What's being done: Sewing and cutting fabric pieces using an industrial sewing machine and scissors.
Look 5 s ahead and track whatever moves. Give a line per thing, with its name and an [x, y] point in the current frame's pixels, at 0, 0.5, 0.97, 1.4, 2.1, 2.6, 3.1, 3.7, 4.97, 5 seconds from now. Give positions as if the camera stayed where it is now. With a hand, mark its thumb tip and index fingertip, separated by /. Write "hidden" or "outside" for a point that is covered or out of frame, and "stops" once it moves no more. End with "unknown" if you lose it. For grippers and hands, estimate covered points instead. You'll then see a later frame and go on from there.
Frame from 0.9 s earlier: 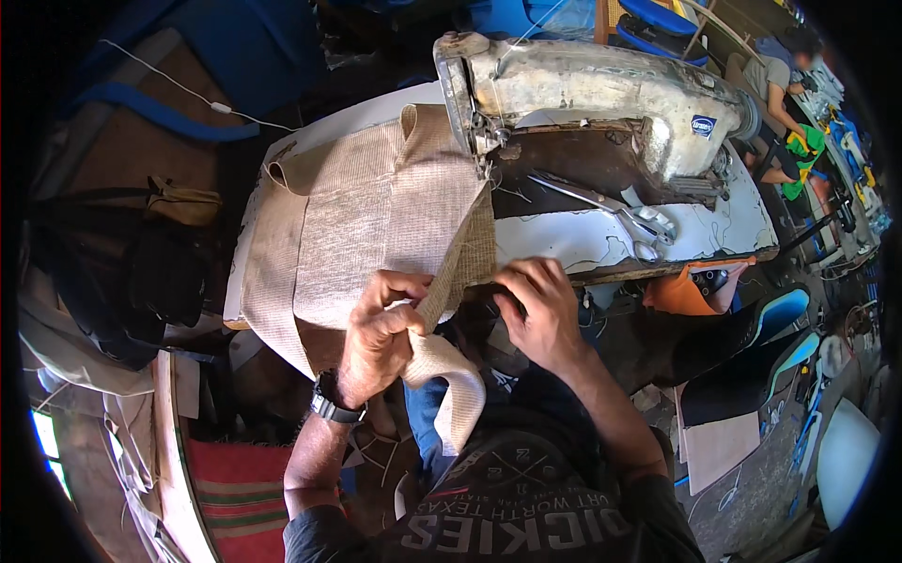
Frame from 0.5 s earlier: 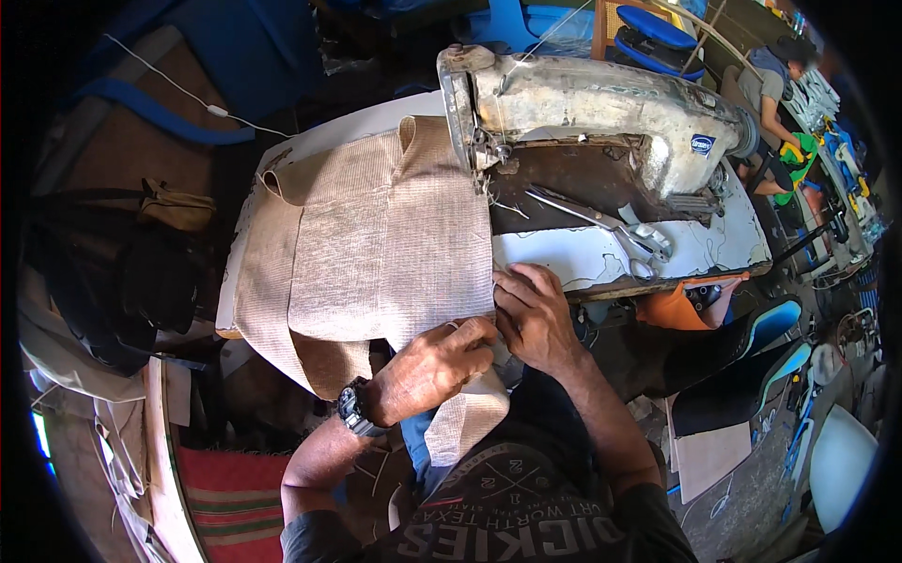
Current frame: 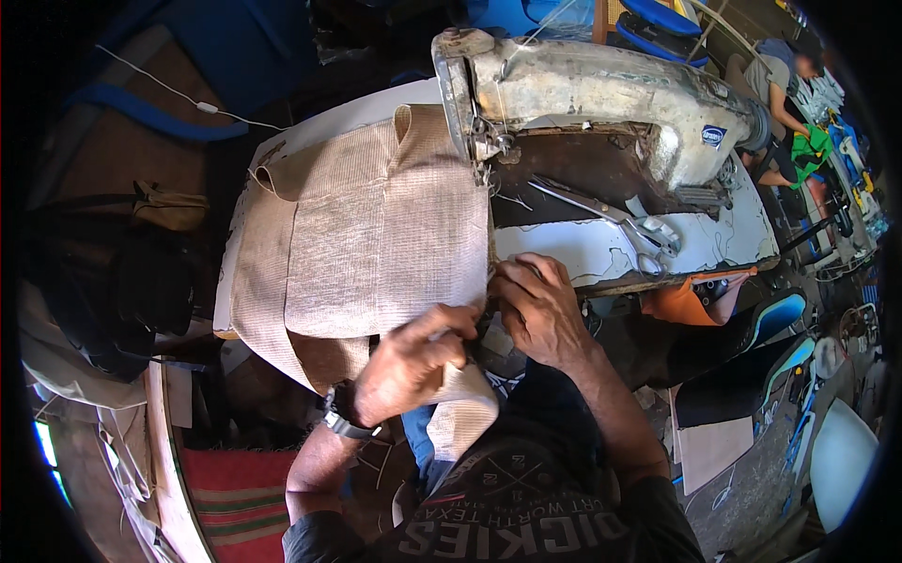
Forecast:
beige woven fabric piece: [366, 236] [366, 240] [364, 237] [363, 232] [363, 221] [363, 216] [372, 223] [359, 226] stops
large metal scissors: [623, 220] [623, 220] [623, 220] [623, 220] [623, 220] [623, 220] [627, 223] [603, 215] [633, 217] [634, 217]
left hand: [438, 352]/[450, 364] [460, 365]/[470, 364] [462, 300]/[482, 284] [464, 293]/[483, 277] [465, 247]/[484, 232] [466, 227]/[478, 212] [476, 236]/[477, 215] [471, 229]/[478, 216] [481, 239]/[482, 222] [483, 239]/[483, 222]
right hand: [508, 307]/[496, 282] [513, 309]/[503, 287] [512, 310]/[496, 287] [520, 306]/[500, 282] [520, 260]/[500, 240] [515, 239]/[498, 218] [552, 207]/[547, 182] [518, 200]/[533, 200] [553, 211]/[567, 204] [559, 207]/[571, 200]

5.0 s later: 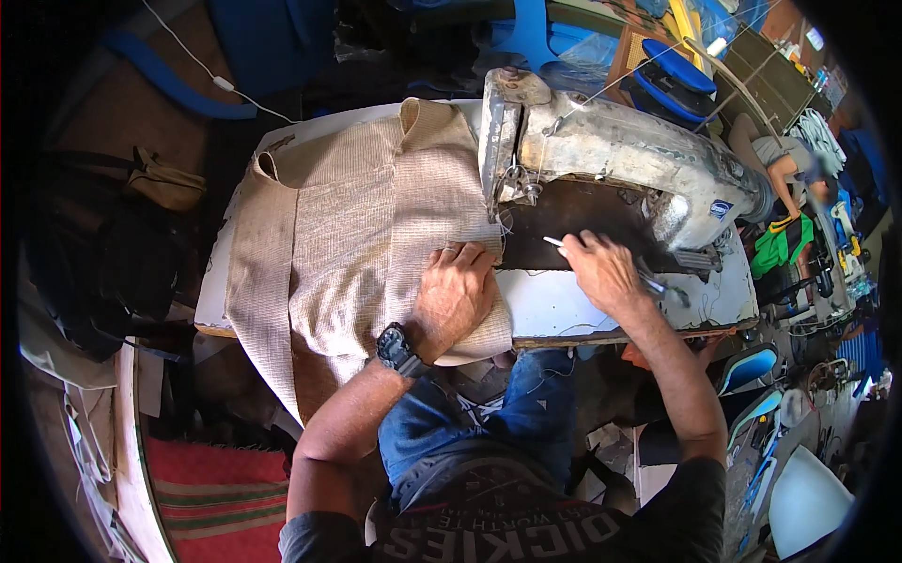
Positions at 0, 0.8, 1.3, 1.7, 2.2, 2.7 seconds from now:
left hand: [487, 275]/[489, 258] [480, 267]/[485, 242] [477, 257]/[483, 233] [476, 258]/[485, 233] [486, 255]/[492, 230] [330, 232]/[323, 205]
right hand: [562, 253]/[574, 246] [749, 189]/[751, 177] [751, 148]/[753, 158] [757, 161]/[749, 166] [741, 254]/[742, 244] [515, 370]/[524, 349]

